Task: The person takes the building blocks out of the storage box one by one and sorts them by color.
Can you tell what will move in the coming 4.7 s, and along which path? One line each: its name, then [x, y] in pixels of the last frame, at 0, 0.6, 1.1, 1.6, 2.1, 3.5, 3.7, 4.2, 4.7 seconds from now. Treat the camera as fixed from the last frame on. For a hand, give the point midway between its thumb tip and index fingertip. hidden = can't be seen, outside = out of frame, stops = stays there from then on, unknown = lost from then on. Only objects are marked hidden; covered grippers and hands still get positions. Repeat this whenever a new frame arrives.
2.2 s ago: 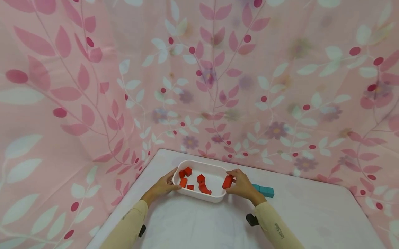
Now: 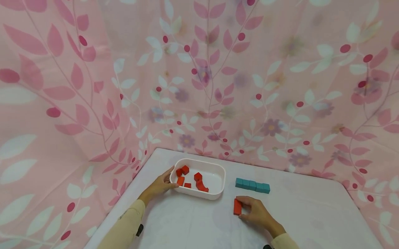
red arch block: [202, 187] [202, 187] [202, 187] [202, 187] [201, 187] [230, 183] [237, 188] [247, 202] [246, 207]
right hand: [235, 209] [230, 195] [208, 184] [200, 186] [200, 188] [227, 185] [234, 190] [245, 203] [243, 207]

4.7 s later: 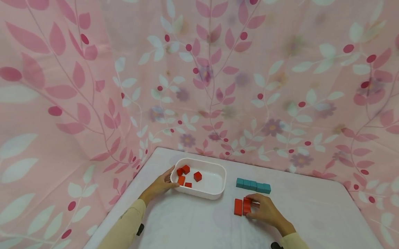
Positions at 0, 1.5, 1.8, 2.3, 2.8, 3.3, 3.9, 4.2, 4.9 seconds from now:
red cube block: [198, 176] [198, 176] [198, 176] [197, 176] [198, 176] [198, 175] [207, 172] [222, 175] [251, 195]
right hand: [244, 207] [212, 180] [201, 176] [194, 177] [194, 176] [195, 175] [205, 173] [219, 176] [248, 197]

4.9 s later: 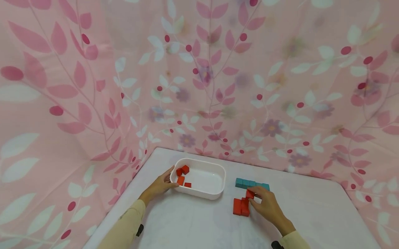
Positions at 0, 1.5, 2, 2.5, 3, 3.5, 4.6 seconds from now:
red cube block: [250, 194] [253, 208] stops
right hand: [248, 196] [250, 210] [247, 201] [217, 186] [192, 182] [187, 184] [189, 181]

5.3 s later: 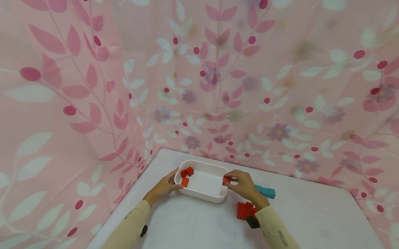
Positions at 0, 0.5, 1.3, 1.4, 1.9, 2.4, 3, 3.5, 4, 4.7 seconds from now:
red cube block: [226, 181] [249, 188] [268, 209] [268, 211] [267, 214] [267, 216] stops
right hand: [223, 181] [246, 190] [264, 210] [264, 211] [263, 214] [263, 216] [262, 216] [251, 200] [217, 181] [193, 173]

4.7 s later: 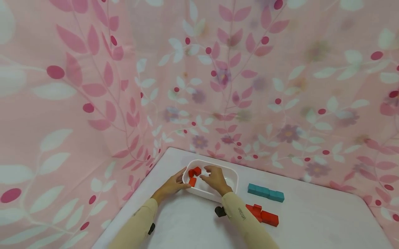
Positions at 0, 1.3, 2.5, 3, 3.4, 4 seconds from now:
red cube block: [197, 171] [198, 170] [232, 176] [264, 200] [283, 212] [283, 222]
right hand: [201, 172] [196, 174] [232, 177] [265, 201] [282, 213] [282, 225]

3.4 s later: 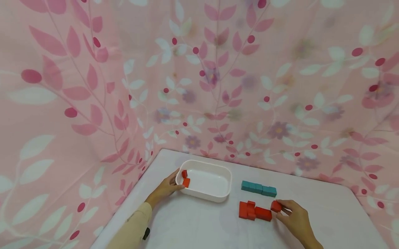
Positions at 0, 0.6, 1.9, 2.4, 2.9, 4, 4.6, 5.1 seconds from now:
red cube block: [276, 207] [276, 217] stops
small red block: [185, 174] [185, 174] [185, 174] [185, 174] [185, 174] [186, 172] [193, 173] [209, 181]
right hand: [275, 208] [276, 220] [269, 210] [231, 187] [196, 174] [182, 173] [190, 174] [205, 181]

